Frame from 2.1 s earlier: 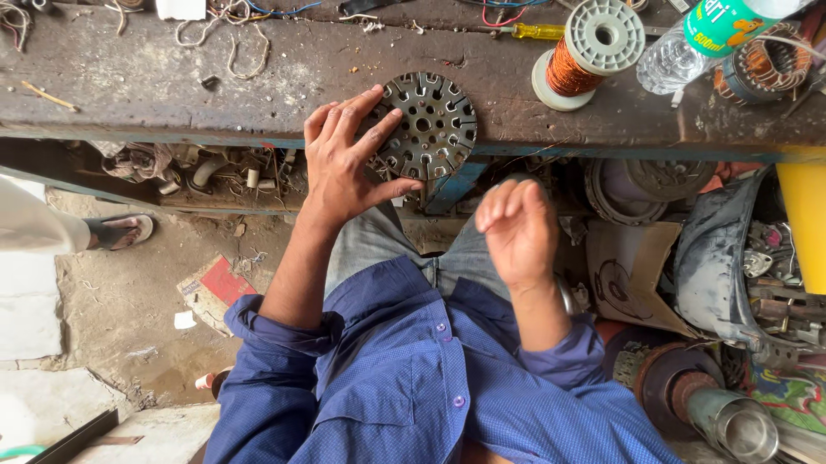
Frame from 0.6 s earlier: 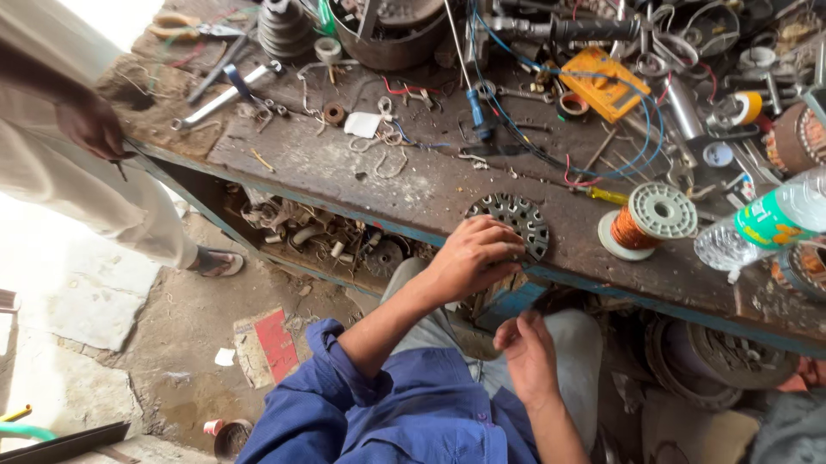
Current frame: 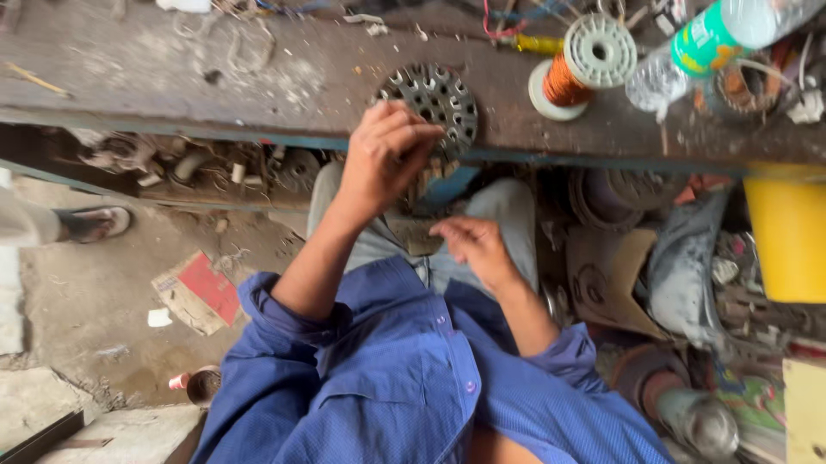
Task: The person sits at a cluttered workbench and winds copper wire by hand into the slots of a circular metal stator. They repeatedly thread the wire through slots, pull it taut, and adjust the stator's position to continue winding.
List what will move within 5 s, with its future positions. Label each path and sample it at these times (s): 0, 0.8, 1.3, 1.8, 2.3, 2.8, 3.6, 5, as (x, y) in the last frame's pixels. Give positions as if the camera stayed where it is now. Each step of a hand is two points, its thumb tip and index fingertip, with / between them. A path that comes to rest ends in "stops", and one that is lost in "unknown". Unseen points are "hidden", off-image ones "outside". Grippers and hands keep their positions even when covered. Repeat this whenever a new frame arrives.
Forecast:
thin copper wire strand: hidden (473, 188) (454, 178) (470, 200) (427, 203) (436, 194) (445, 173) (430, 171)
left hand: (429, 152)/(436, 135) (439, 138)/(448, 123) (434, 156)/(442, 143) (445, 179)/(451, 153) (449, 171)/(446, 156) (439, 211)/(431, 188) (432, 178)/(440, 172) (425, 171)/(426, 163)
right hand: (448, 235)/(438, 237) (508, 220)/(503, 241) (483, 212)/(472, 231) (499, 232)/(499, 257) (416, 230)/(420, 248) (440, 254)/(434, 242) (491, 210)/(481, 189) (438, 149)/(442, 136)

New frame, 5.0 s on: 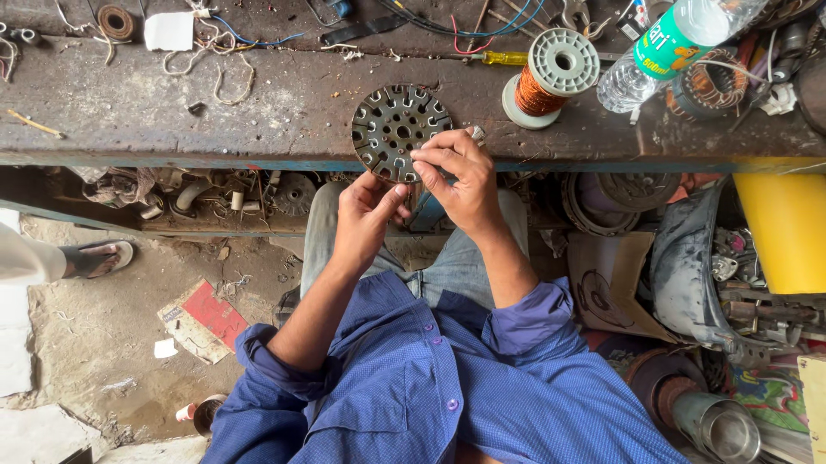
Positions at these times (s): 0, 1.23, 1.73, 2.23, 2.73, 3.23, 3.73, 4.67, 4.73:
round slotted metal stator: (401, 133) (418, 129) (418, 129) (418, 129) (418, 129) (418, 129) (424, 128) (431, 136) (431, 136)
thin copper wire strand: (412, 184) (403, 182) (403, 182) (403, 182) (423, 179) (420, 192) (417, 178) (410, 144) (410, 137)
left hand: (406, 186)/(406, 177) (339, 72)/(317, 101) (341, 68)/(317, 97) (348, 97)/(329, 111) (350, 107)/(335, 117) (398, 154)/(395, 146) (413, 152)/(416, 151) (356, 114)/(360, 122) (361, 116)/(366, 123)

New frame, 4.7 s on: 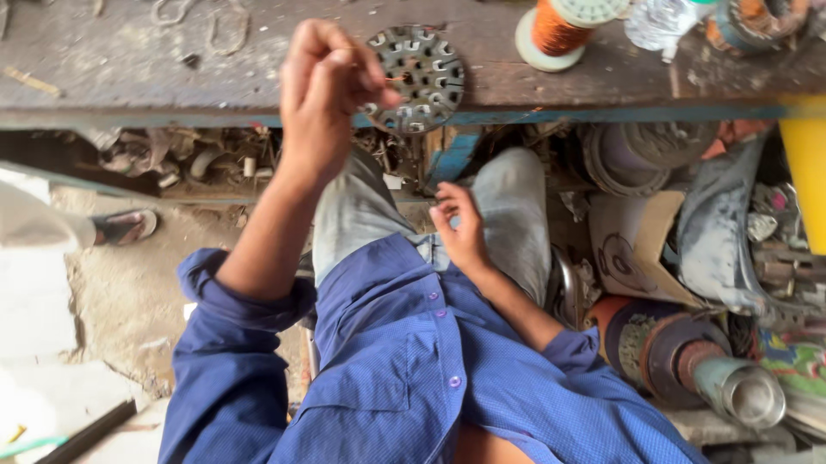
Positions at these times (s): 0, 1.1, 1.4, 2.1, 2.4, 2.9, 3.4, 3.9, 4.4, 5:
spool of copper wire: (563, 22) (563, 22) (575, 52) (607, 131) (549, 142) (512, 238) (464, 277) (529, 148) (468, 291) (467, 284)
thin copper wire strand: (399, 80) (462, 205) hidden hidden hidden (500, 170) (454, 211) hidden hidden hidden
left hand: (340, 55)/(346, 63) (440, 226)/(440, 223) (375, 221)/(375, 201) (507, 137)/(570, 115) (501, 175)/(483, 172) (489, 166)/(464, 164) (446, 182)/(425, 186) (417, 234)/(393, 235) (318, 46)/(304, 81) (441, 209)/(419, 210)
right hand: (432, 210)/(439, 186) (485, 173)/(486, 161) unknown

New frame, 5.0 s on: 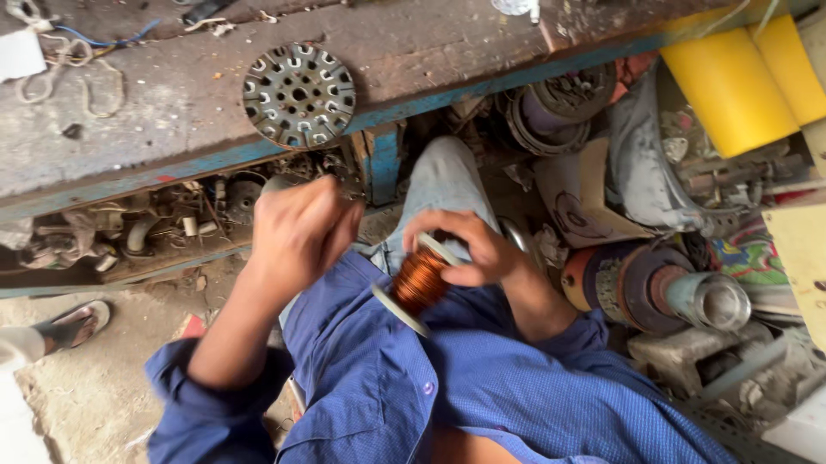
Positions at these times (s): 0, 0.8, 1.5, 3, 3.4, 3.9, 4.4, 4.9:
spool of copper wire: (418, 282) (415, 247) (416, 233) (482, 133) (436, 283) (494, 144) (397, 250) (392, 270)
left hand: (360, 221)/(338, 228) (399, 238)/(382, 242) (399, 247)/(391, 244) (414, 278)/(403, 279) (395, 223)/(383, 223) (417, 257)/(407, 255) (451, 321)/(454, 299) (361, 348)/(363, 315)
right hand: (447, 264)/(427, 222) (443, 236)/(426, 202) (444, 252)/(430, 193) (522, 132)/(488, 110) (480, 257)/(435, 229) (542, 132)/(501, 116) (413, 245)/(384, 248) (407, 257)/(383, 249)

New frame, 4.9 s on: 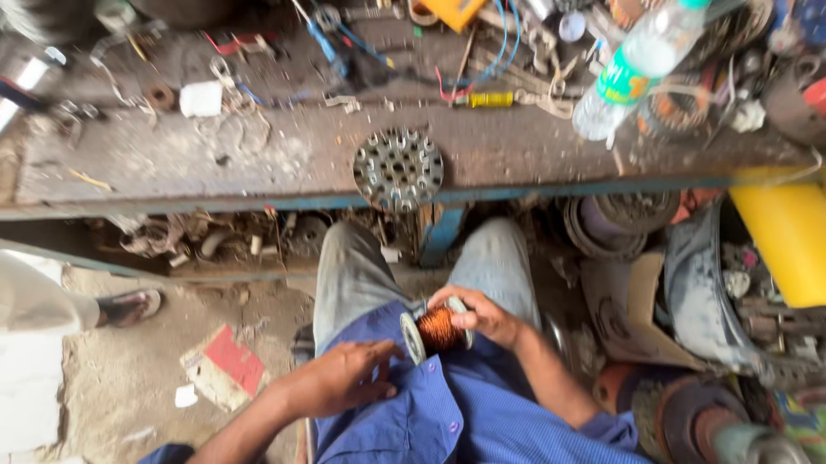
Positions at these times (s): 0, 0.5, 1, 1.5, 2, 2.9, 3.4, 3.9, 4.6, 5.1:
spool of copper wire: (438, 330) (423, 320) (458, 300) (489, 240) (437, 338) (407, 322) (409, 323) (416, 327) (427, 316) (422, 333)
thin copper wire strand: hidden hidden hidden (435, 276) hidden hidden hidden hidden hidden (398, 284)
left hand: (395, 394)/(403, 364) (417, 330)/(421, 297) (404, 295)/(405, 306) (410, 305)/(400, 311) (450, 332)/(453, 279) (411, 309)/(417, 283) (412, 307)/(420, 283) (414, 350)/(423, 280) (414, 316)/(403, 279) (390, 270)/(378, 280)
right hand: (455, 322)/(432, 308) (440, 314)/(419, 298) (491, 273)/(446, 274) (524, 243)/(495, 222) (452, 345)/(432, 308) unknown

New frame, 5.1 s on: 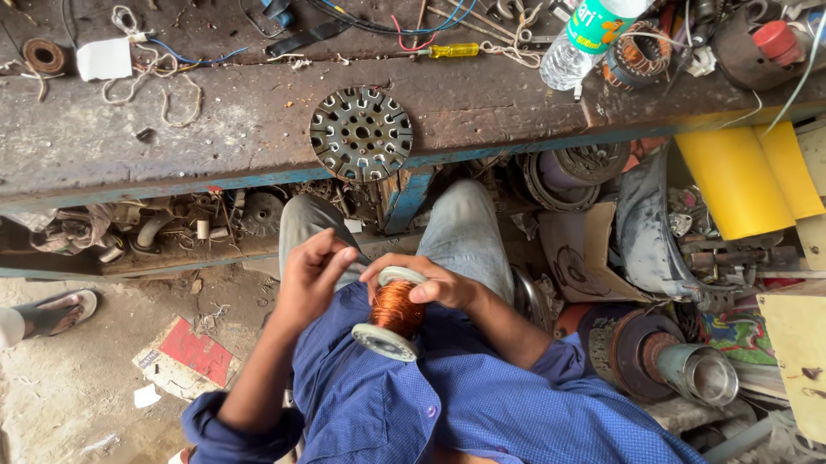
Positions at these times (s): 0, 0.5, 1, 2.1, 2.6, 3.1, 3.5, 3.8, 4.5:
spool of copper wire: (394, 312) (440, 253) (505, 171) (479, 172) (452, 96) (437, 99) (426, 102) stops
thin copper wire strand: (363, 264) hidden hidden hidden (423, 176) (414, 142) (412, 156) (423, 170) (444, 143)
left hand: (352, 250)/(340, 262) (388, 260)/(378, 270) (367, 238)/(372, 234) (411, 242)/(417, 238) (417, 190)/(420, 191) (407, 160)/(414, 159) (408, 174)/(418, 170) (422, 182)/(424, 179) (430, 193)/(432, 178)
right hand: (414, 298)/(366, 277) (479, 236)/(434, 217) (535, 173)/(481, 157) (523, 171)/(492, 149) (448, 96)/(484, 62) unknown

